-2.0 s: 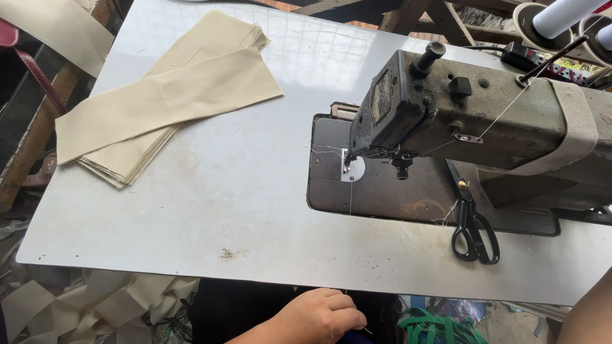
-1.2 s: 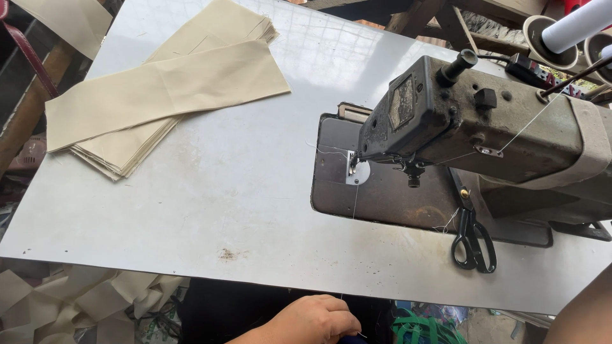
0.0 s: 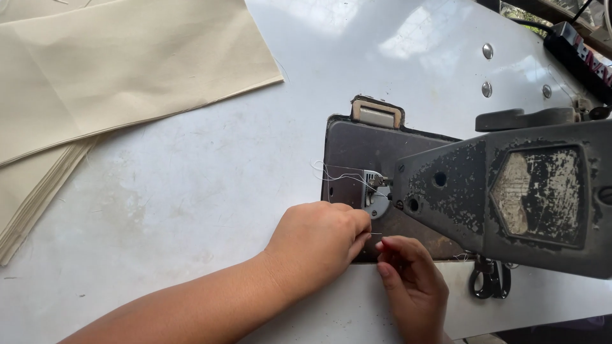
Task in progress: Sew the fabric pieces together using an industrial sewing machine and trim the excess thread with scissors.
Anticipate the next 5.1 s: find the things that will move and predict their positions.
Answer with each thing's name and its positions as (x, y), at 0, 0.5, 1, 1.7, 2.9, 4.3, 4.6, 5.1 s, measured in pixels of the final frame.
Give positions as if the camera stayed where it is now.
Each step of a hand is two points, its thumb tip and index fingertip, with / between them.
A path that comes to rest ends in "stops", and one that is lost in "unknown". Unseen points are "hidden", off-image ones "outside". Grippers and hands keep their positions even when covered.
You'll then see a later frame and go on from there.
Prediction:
white sewing thread: (346, 176) (346, 176) (346, 177) (348, 177) (353, 178) (353, 178) (336, 200) (341, 149)
left hand: (363, 236)/(349, 241) (367, 236)/(352, 239) (337, 214)/(351, 214) (343, 209)/(354, 214) (358, 258)/(379, 241) (338, 295)/(367, 283) (301, 230)/(316, 223) (302, 111)/(313, 69)
right hand: (387, 266)/(389, 246) (378, 239)/(376, 238) (403, 217)/(404, 243) (399, 215)/(399, 223) (379, 312)/(373, 311) (356, 241)/(357, 205) (355, 248)/(346, 216) (423, 261)/(414, 239)

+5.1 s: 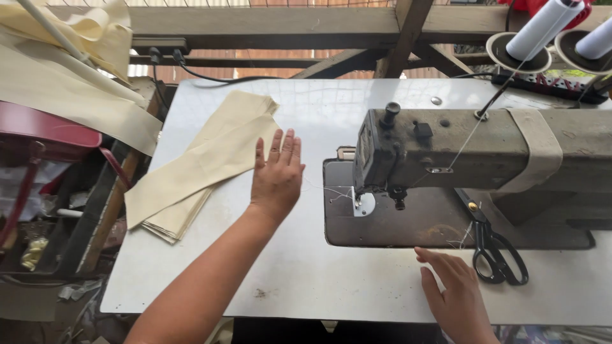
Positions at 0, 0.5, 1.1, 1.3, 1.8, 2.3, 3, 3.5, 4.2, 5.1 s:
cream fabric strip: (201, 167) (201, 167) (241, 187) (245, 179) (248, 194) (266, 198) (270, 196) (268, 196) (268, 195) (265, 190)
thin bunch of cream fabric strips: (201, 169) (201, 169) (241, 189) (245, 181) (248, 195) (265, 200) (267, 199) (266, 199) (266, 198) (263, 194)
white sewing thread: (330, 189) (387, 178) stops
left hand: (297, 170)/(297, 146) (225, 204)/(232, 194) (320, 167)/(318, 166) (316, 164)/(317, 164) (311, 215)/(308, 216) (333, 250)/(322, 251) (328, 249)/(324, 254) (328, 249)/(323, 255) (318, 240)/(316, 247) (324, 238)/(318, 246)
right hand: (421, 270)/(410, 252) (331, 205)/(328, 195) (345, 190)/(348, 169) (351, 175)/(350, 167) (325, 230)/(308, 211) (332, 250)/(324, 252) (333, 256)/(327, 255) (331, 254)/(328, 255) (338, 228)/(333, 235) (327, 238)/(322, 241)

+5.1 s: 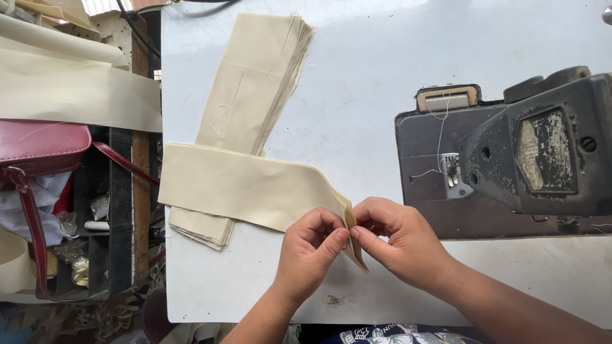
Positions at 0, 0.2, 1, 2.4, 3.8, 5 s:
cream fabric strip: (253, 189) (253, 188) (252, 189) (252, 188) (259, 197) (265, 206)
thin bunch of cream fabric strips: (253, 189) (252, 188) (253, 188) (253, 186) (244, 220) (244, 220)
left hand: (348, 230)/(341, 240) (344, 229)/(339, 240) (329, 228)/(323, 253) (318, 229)/(331, 227) (327, 218)/(333, 222) (342, 220)/(346, 228)
right hand: (353, 230)/(346, 235) (352, 232)/(345, 236) (346, 245)/(341, 253) (350, 242)/(349, 249) (356, 213)/(353, 213) (369, 211)/(360, 208)

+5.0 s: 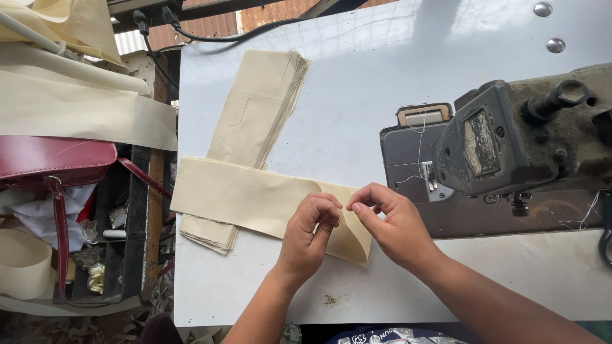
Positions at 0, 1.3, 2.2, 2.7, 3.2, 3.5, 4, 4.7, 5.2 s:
cream fabric strip: (266, 201) (225, 224) (223, 262) (138, 280) outside (239, 315) (277, 262) (279, 247) (274, 247)
left hand: (333, 212)/(337, 219) (277, 191)/(280, 201) (200, 235)/(196, 247) (57, 326)/(32, 343) outside (345, 263)/(347, 269) (375, 268)/(384, 242) (380, 269)/(380, 224) (378, 266)/(376, 221)
right hand: (357, 204)/(349, 203) (288, 198)/(285, 189) (226, 236)/(202, 221) (238, 174)/(240, 181) (254, 104)/(259, 81) (385, 275)/(374, 265) (434, 268)/(416, 246) (423, 239)/(399, 218) (429, 267)/(396, 240)

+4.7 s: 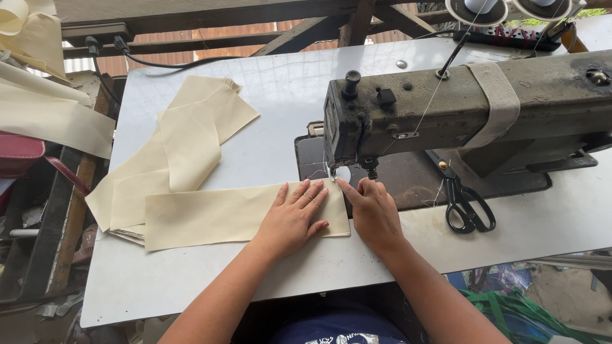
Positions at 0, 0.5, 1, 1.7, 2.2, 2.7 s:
right hand: (359, 202)/(340, 187) (364, 223)/(339, 204) (374, 247)/(345, 229) (372, 247)/(345, 233) (368, 244)/(345, 232) (368, 241)/(347, 231)

